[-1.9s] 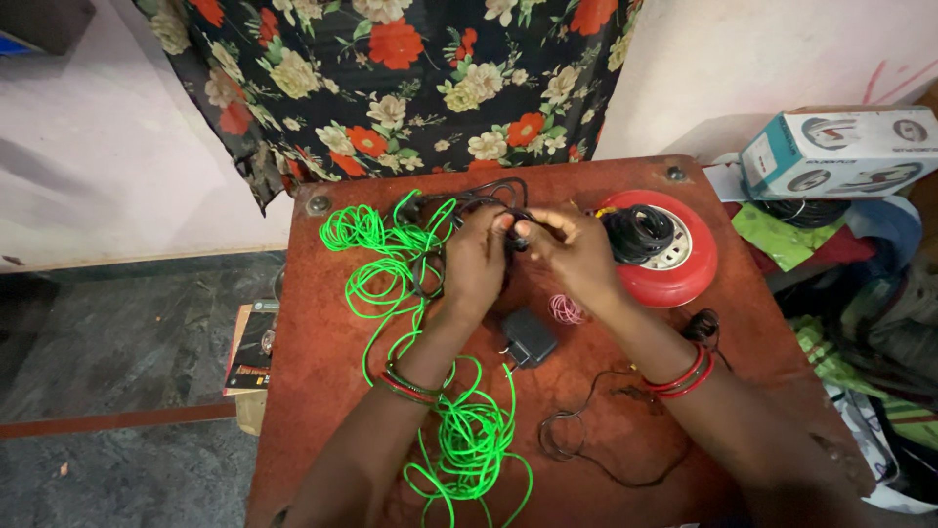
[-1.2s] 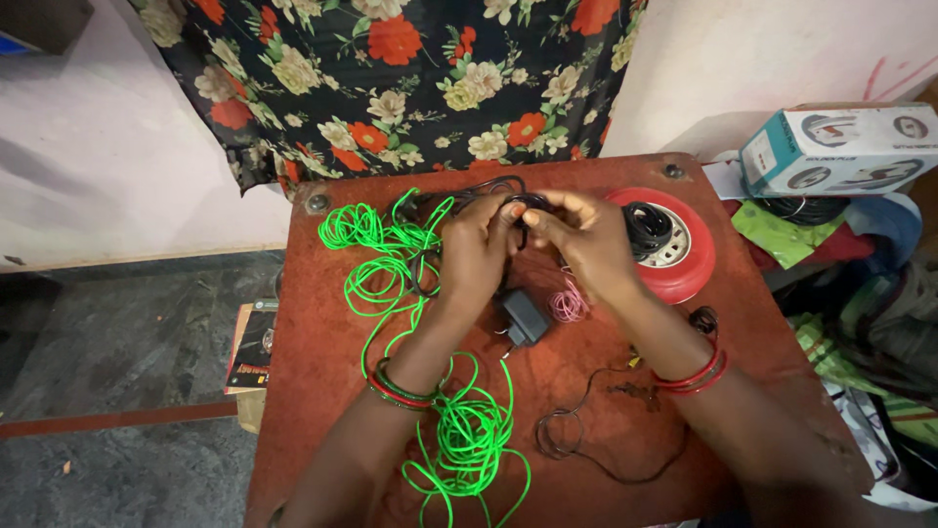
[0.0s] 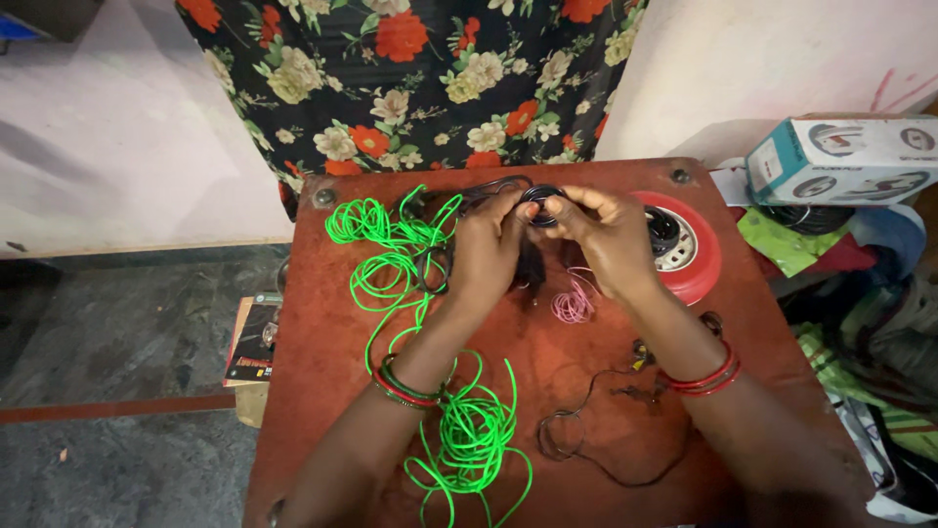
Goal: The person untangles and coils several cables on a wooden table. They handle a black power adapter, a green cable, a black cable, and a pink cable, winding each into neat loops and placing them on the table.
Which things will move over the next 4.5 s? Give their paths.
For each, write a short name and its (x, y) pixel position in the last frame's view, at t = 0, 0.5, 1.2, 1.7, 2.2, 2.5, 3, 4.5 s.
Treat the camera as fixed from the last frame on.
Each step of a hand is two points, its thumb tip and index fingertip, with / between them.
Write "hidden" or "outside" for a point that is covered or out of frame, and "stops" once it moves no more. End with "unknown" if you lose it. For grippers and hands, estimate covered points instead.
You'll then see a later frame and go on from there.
black power adapter with cord: (529, 267) (525, 260) (524, 255) (522, 252) (545, 252) (574, 254) (681, 267) (625, 324)
coiled pink cable: (572, 304) (572, 304) (572, 304) (572, 304) (572, 304) (572, 304) (572, 304) (550, 276)
left hand: (533, 203)/(534, 192) (534, 208)/(529, 190) (533, 208)/(529, 187) (524, 201)/(523, 184) (524, 200)/(527, 184) (539, 211)/(545, 202) (598, 272)/(595, 245) (535, 250)/(538, 244)
right hand: (552, 201)/(541, 192) (567, 193)/(555, 188) (563, 201)/(555, 191) (553, 207)/(543, 197) (547, 207)/(533, 203) (561, 209)/(549, 210) (643, 232)/(645, 228) (591, 325)/(597, 309)

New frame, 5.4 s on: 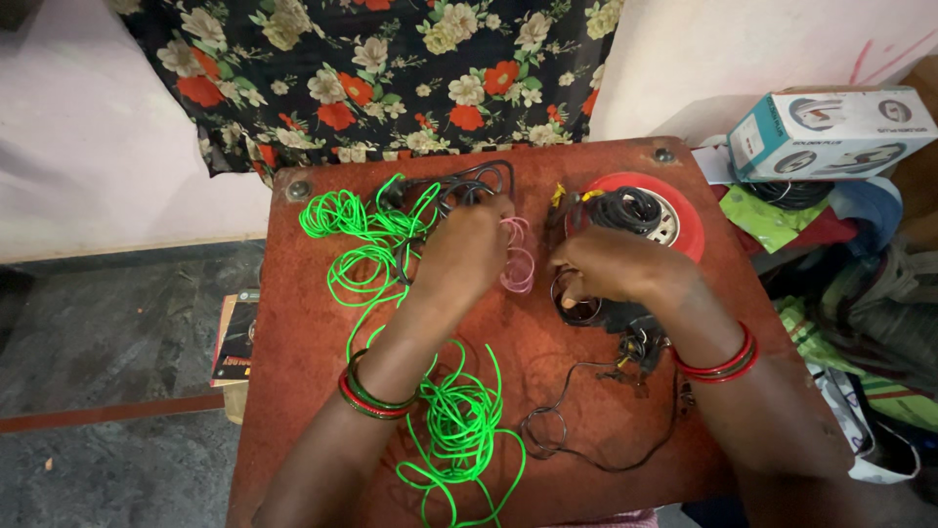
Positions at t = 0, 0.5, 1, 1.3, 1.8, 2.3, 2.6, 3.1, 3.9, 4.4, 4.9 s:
coiled pink cable: (514, 257) (501, 254) (501, 254) (501, 254) (501, 254) hidden hidden hidden (515, 239) (483, 245) (483, 245)
left hand: (497, 223)/(505, 218) (561, 291)/(547, 271) (558, 318)/(562, 288) (553, 309)/(557, 291) (564, 331)/(571, 304) (525, 275)/(526, 228) (521, 291)/(520, 236) (531, 291)/(530, 243) (497, 238)/(495, 232) (538, 265)/(530, 227) (542, 241)/(541, 235)
right hand: (571, 303)/(558, 274) (587, 276)/(590, 280) (588, 278)/(573, 277) (591, 276)/(577, 279) (587, 317)/(577, 292) (579, 301)/(578, 280) (582, 321)/(579, 292) (578, 314)/(581, 294) (556, 269)/(578, 257) (582, 260)/(591, 260) (579, 250)/(590, 246)

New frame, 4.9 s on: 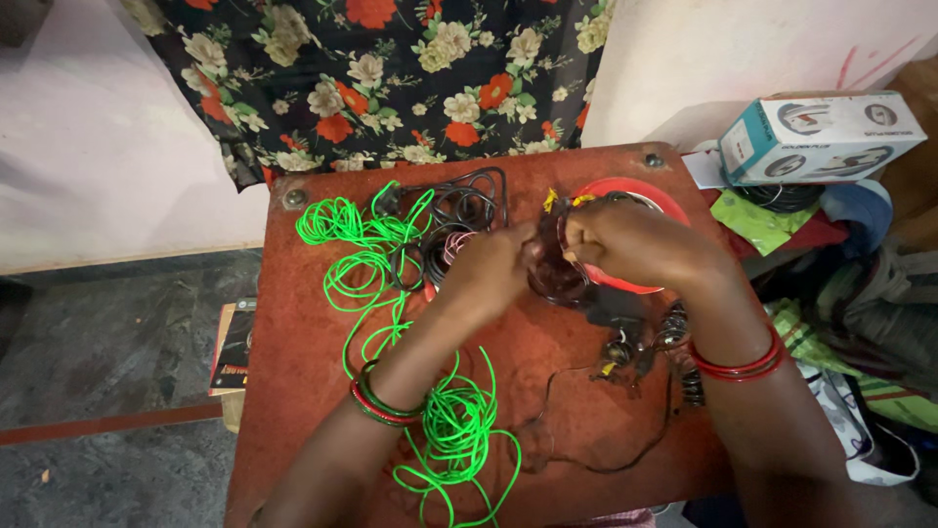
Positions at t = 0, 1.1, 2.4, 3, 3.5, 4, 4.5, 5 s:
black power adapter with cord: (614, 305) (483, 321) hidden (493, 216) (489, 189) (344, 106) (447, 136) (406, 109)
left hand: (535, 246)/(535, 241) (479, 191)/(471, 152) (530, 340)/(516, 321) (508, 222)/(487, 197) (515, 208)/(498, 179) (334, 66)/(344, 83) (454, 125)/(435, 127) (408, 100)/(398, 103)
right hand: (571, 254)/(582, 251) (547, 248)/(551, 250) (648, 129)/(636, 154) (565, 213)/(584, 182) (572, 187)/(556, 170) (587, 226)/(555, 211) (560, 205)/(542, 195) (576, 256)/(569, 248)

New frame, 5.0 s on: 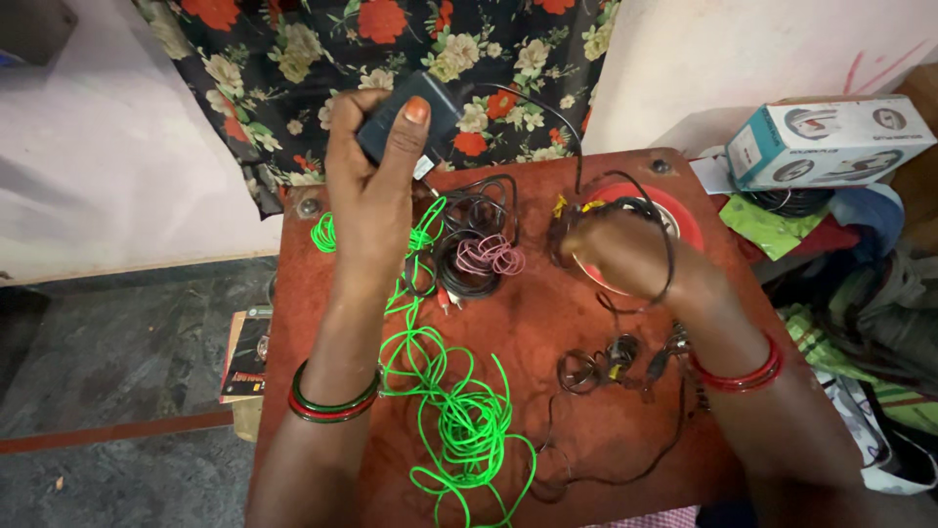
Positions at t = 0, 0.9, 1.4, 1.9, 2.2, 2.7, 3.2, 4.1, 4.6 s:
black power adapter with cord: (409, 125) (503, 145) (526, 171) (557, 229) (536, 198) (494, 149) (507, 195) (487, 175) (513, 230)
left hand: (410, 116)/(401, 119) (490, 150)/(490, 121) (533, 173)/(506, 146) (550, 206)/(552, 196) (531, 188)/(526, 172) (481, 158)/(466, 137) (531, 223)/(530, 115) (495, 161)/(475, 112) (533, 229)/(526, 171)
right hand: (576, 263)/(569, 256) (553, 197)/(553, 189) (538, 258)/(529, 235) (559, 217)/(581, 196) (583, 185)/(589, 180) (543, 215)/(542, 204) (561, 224)/(561, 217) (562, 207)/(558, 211) (564, 204)/(559, 211)

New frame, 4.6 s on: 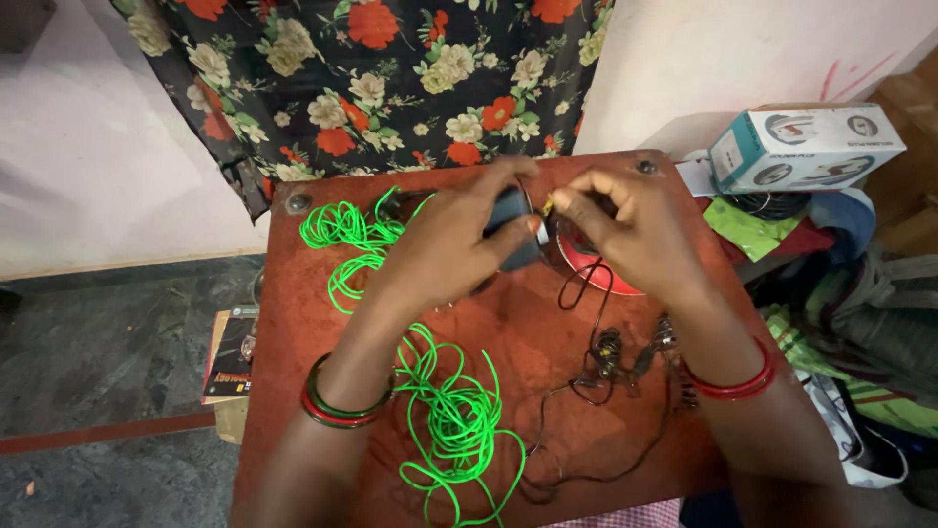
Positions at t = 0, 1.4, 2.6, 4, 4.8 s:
black power adapter with cord: (511, 227) (492, 178) (498, 187) (500, 190) (522, 251)
left hand: (533, 226)/(526, 168) (499, 161)/(465, 139) (490, 154)/(472, 157) (482, 147)/(478, 160) (550, 254)/(526, 225)
right hand: (562, 202)/(557, 209) (520, 233)/(522, 231) (491, 258)/(498, 264) (513, 241)/(499, 231) (565, 209)/(552, 195)

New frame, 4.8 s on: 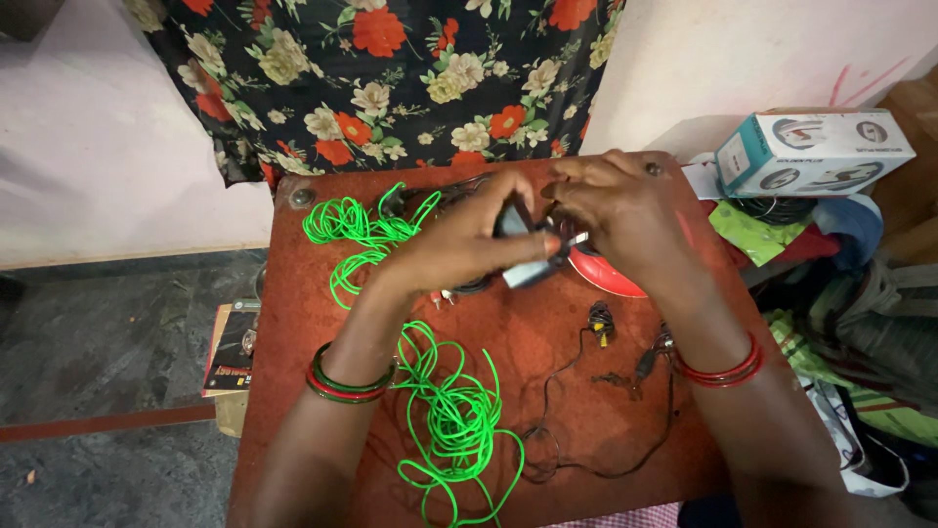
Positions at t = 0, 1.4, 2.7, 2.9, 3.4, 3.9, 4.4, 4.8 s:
black power adapter with cord: (528, 246) (543, 196) (530, 245) (531, 246) (535, 224) (590, 210) (626, 284) (622, 301)
coiled pink cable: (499, 255) (499, 255) (499, 255) (499, 255) (499, 255) (499, 255) (499, 255) (520, 250)
left hand: (556, 250)/(532, 220) (517, 180)/(523, 165) (537, 210)/(544, 200) (541, 220)/(548, 209) (521, 185)/(533, 180) (543, 211)/(550, 207) (530, 220)/(527, 209) (521, 239)/(508, 217)
right hand: (571, 205)/(559, 190) (574, 174)/(559, 166) (571, 242)/(569, 233) (570, 248)/(570, 240) (566, 226)/(557, 198) (600, 242)/(594, 176) (643, 287)/(607, 263) (649, 303)/(618, 283)

